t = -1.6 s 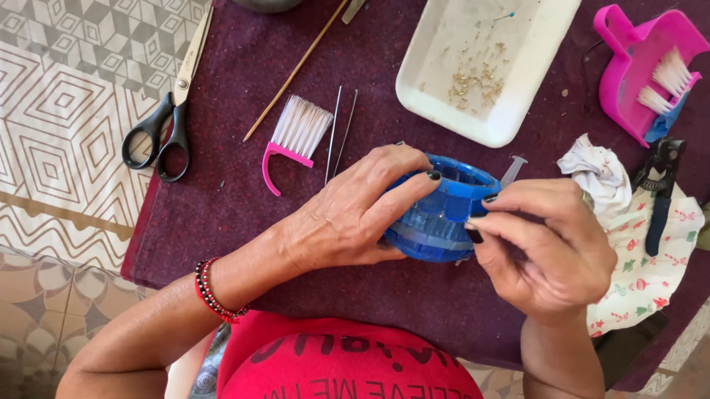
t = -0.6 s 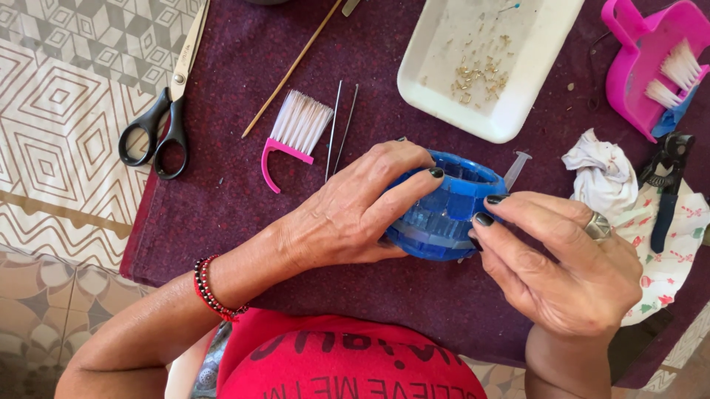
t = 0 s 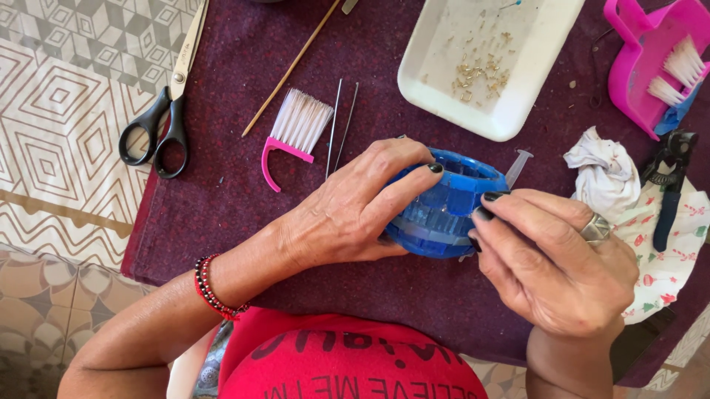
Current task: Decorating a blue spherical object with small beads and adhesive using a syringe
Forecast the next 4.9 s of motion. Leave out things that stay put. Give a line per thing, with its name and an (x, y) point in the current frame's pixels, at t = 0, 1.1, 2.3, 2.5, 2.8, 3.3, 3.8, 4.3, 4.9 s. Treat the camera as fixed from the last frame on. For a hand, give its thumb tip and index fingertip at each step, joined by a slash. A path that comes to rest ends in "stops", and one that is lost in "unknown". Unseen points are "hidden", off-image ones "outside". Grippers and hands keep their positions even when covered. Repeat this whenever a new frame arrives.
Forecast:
clear plastic syringe: (514, 173) (514, 173) (514, 173) (514, 173) (514, 173) (514, 173) (526, 218) (628, 260) (505, 239)
left hand: (427, 231)/(434, 175) (428, 234)/(434, 171) (425, 244)/(422, 167) (420, 249)/(413, 155) (422, 247)/(421, 149) (417, 246)/(433, 168) (417, 244)/(430, 163) (421, 245)/(431, 165) (429, 240)/(432, 179)
right hand: (481, 231)/(480, 217) (507, 245)/(488, 222) (457, 295)/(617, 170) (448, 245)/(587, 175) (442, 246)/(559, 181) (521, 232)/(548, 171) (508, 213)/(528, 178) outside/(687, 321) (596, 265)/(653, 258)

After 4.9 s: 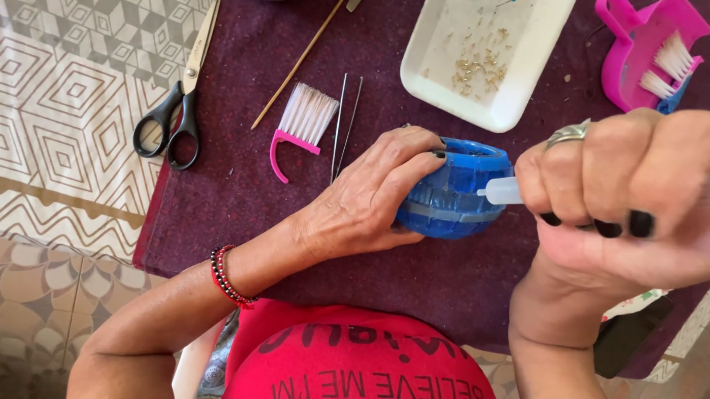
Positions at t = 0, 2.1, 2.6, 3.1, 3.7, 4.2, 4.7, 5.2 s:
clear plastic syringe: (513, 191) (602, 263) (583, 196) (535, 197) (506, 217) stops
left hand: (435, 223)/(438, 159) (438, 226)/(444, 161) (435, 227)/(440, 161) (434, 229)/(447, 168) stops
right hand: (596, 222)/(648, 214) (510, 266)/(537, 301) (649, 281)/(692, 240) (539, 158)/(537, 132) (556, 125)/(555, 108) (567, 41)/(526, 23) (530, 46)/(499, 32) (528, 58)/(493, 56)

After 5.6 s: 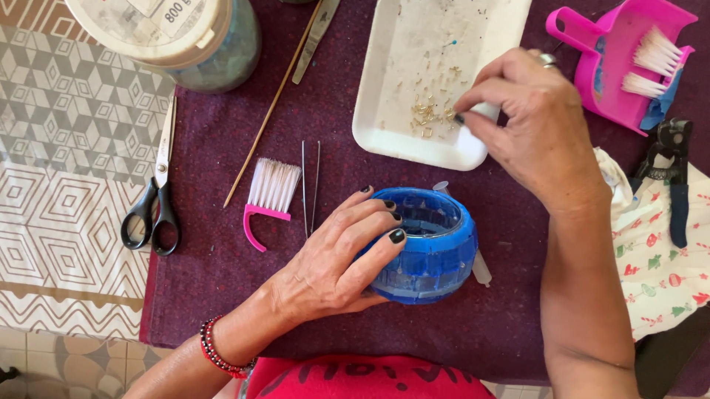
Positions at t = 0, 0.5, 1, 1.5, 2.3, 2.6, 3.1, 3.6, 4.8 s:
right hand: (469, 113)/(460, 108) (442, 115)/(437, 108) (455, 112)/(440, 111) (437, 118)/(419, 126) (458, 100)/(431, 111) (467, 97)/(435, 98) (468, 93)/(464, 95) (432, 98)/(433, 92) (477, 87)/(452, 108)

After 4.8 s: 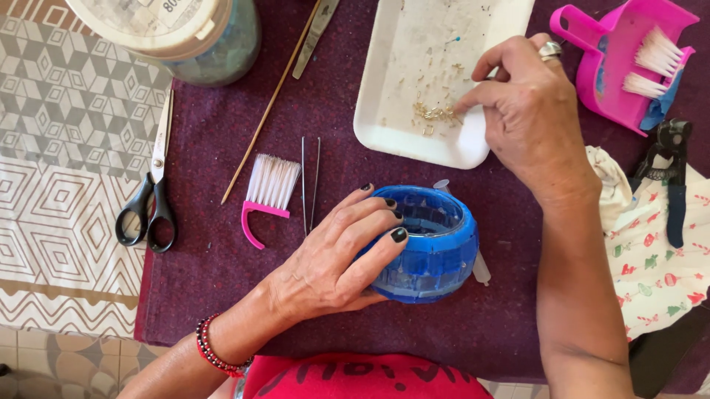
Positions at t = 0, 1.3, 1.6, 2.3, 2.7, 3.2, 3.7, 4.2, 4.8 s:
right hand: (481, 84)/(454, 105) (470, 86)/(444, 98) (463, 86)/(437, 94) (470, 84)/(448, 103) (497, 100)/(467, 119) (498, 90)/(474, 99) (505, 98)/(473, 113) (449, 119)/(455, 119) (458, 123)/(453, 123)

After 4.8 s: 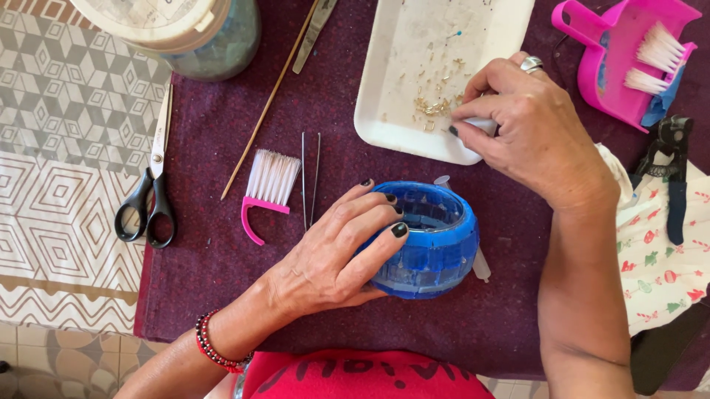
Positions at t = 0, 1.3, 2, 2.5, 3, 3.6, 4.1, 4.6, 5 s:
blue mosaic glass bowl: (425, 239) (416, 250) stops
right hand: (458, 118)/(453, 118) (494, 162)/(483, 155) (435, 299)/(436, 280) (430, 291)/(428, 277) (423, 306)/(425, 277) (427, 311)/(436, 277) (423, 302)/(428, 279) (448, 317)/(460, 291) (424, 306)/(432, 271)

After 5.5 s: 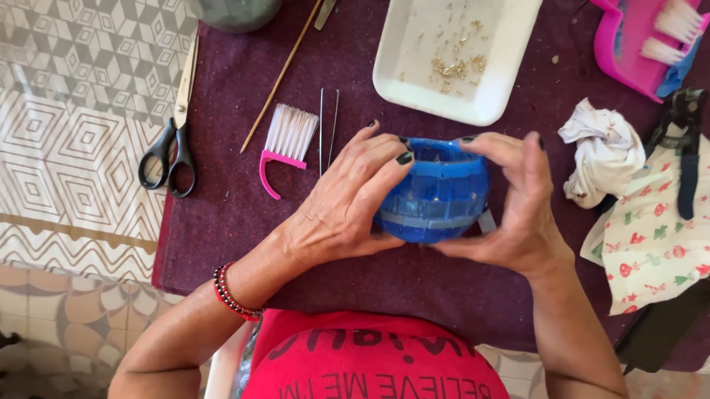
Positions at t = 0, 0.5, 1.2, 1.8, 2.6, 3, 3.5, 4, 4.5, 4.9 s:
blue mosaic glass bowl: (433, 191) (438, 191) (442, 192) (464, 208) (438, 186) (436, 183) (441, 195) (439, 196) (445, 204) (441, 204)
left hand: (417, 230)/(407, 166) (415, 224)/(408, 172) (419, 228)/(409, 187) (420, 236)/(410, 133) (411, 216)/(396, 161) (402, 210)/(396, 158) (416, 230)/(386, 157) (416, 218)/(404, 149) (417, 231)/(400, 138) (414, 231)/(390, 148)
right hand: (427, 238)/(539, 136) (428, 235)/(551, 139) (434, 239)/(533, 142) (463, 274)/(531, 179) (439, 230)/(525, 151) (424, 231)/(493, 165) (432, 250)/(512, 181) (429, 253)/(502, 184) (436, 265)/(517, 185) (436, 257)/(506, 168)

